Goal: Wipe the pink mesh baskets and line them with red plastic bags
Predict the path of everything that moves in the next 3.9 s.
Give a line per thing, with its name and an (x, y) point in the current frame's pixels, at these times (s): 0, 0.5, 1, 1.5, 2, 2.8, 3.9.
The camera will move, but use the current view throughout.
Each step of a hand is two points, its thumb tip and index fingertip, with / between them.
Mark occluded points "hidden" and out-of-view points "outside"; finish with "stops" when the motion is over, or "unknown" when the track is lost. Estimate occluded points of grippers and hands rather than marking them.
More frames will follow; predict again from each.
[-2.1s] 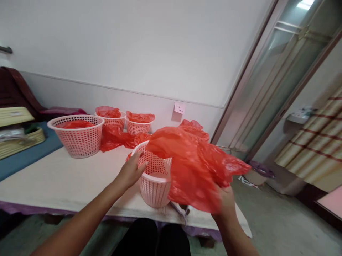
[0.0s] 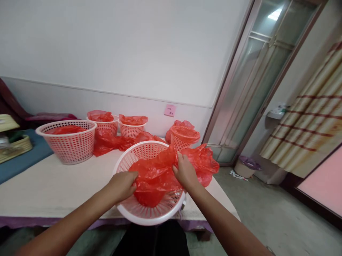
pink mesh basket: (150, 183) (142, 187) (146, 192) (142, 195) (140, 199) (139, 199) (132, 203)
red plastic bag: (155, 178) (149, 180) (147, 183) (140, 186) (139, 186) (137, 186) (133, 196)
left hand: (133, 184)/(135, 187) (162, 186)/(160, 168) (129, 157)/(132, 156) (115, 155)/(119, 154) (148, 176)/(148, 173) (160, 185)/(157, 184) (141, 145)/(138, 149)
right hand: (175, 165)/(175, 153) (173, 164)/(169, 151) (176, 163)/(173, 153) (176, 166)/(170, 154) (172, 167)/(167, 154) (171, 165)/(166, 154) (170, 159)/(168, 165)

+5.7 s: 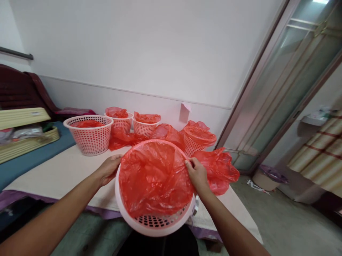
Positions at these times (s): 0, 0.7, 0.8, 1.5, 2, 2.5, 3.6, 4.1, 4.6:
pink mesh basket: (156, 188) (155, 181) (156, 182) (154, 175) (156, 171) (149, 173) (143, 179) (151, 176) (144, 181)
red plastic bag: (155, 178) (156, 172) (156, 173) (154, 168) (156, 166) (151, 167) (144, 174) (152, 172) (146, 178)
right hand: (187, 161)/(186, 164) (185, 159)/(186, 164) (186, 159)/(186, 164) (183, 158)/(184, 164) (185, 159)/(186, 165) (179, 160)/(178, 164) (176, 166)/(178, 171) (182, 170)/(182, 173) (176, 175)/(177, 177)

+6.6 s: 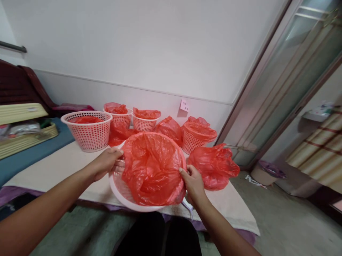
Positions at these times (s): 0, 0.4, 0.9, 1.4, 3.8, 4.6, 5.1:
red plastic bag: (153, 169) (155, 171) (153, 170) (155, 170) (149, 162) (150, 158) (150, 157)
left hand: (127, 152)/(125, 156) (132, 145)/(134, 149) (133, 143)/(136, 142) (132, 142)/(136, 138) (115, 154)/(119, 147) (117, 156)/(116, 156) (117, 151)/(118, 152)

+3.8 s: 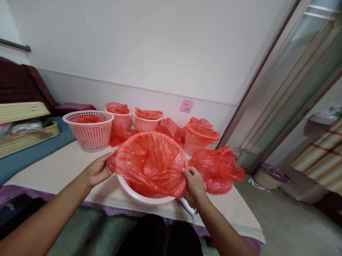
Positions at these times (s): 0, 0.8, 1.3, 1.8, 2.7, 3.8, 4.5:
red plastic bag: (150, 164) (152, 160) (152, 159) (150, 161) (150, 162) (151, 166) (163, 199)
left hand: (116, 155)/(120, 148) (118, 157)/(117, 158) (118, 152)/(119, 154) (120, 167)/(122, 165) (135, 184)/(132, 182) (136, 180)/(135, 182) unknown
right hand: (183, 168)/(183, 171) (180, 164)/(182, 168) (181, 165)/(183, 168) (179, 164)/(183, 168) (180, 163)/(184, 169) (181, 168)/(182, 173) (168, 190)/(164, 180)

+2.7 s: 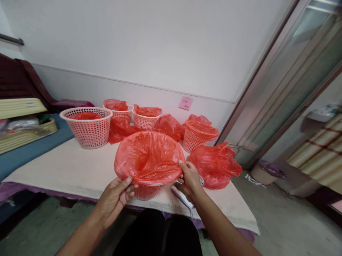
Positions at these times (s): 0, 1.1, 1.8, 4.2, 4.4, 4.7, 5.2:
pink mesh basket: (149, 167) (150, 167) hidden hidden hidden (148, 178) (151, 175)
red plastic bag: (149, 158) (150, 162) (162, 193) (159, 193) (148, 182) (148, 177) (151, 173)
right hand: (179, 159)/(182, 165) (179, 163)/(180, 168) (167, 185)/(163, 175) (160, 194)/(156, 190) (164, 186)/(160, 183) (170, 179)/(166, 178) (171, 164)/(167, 161)

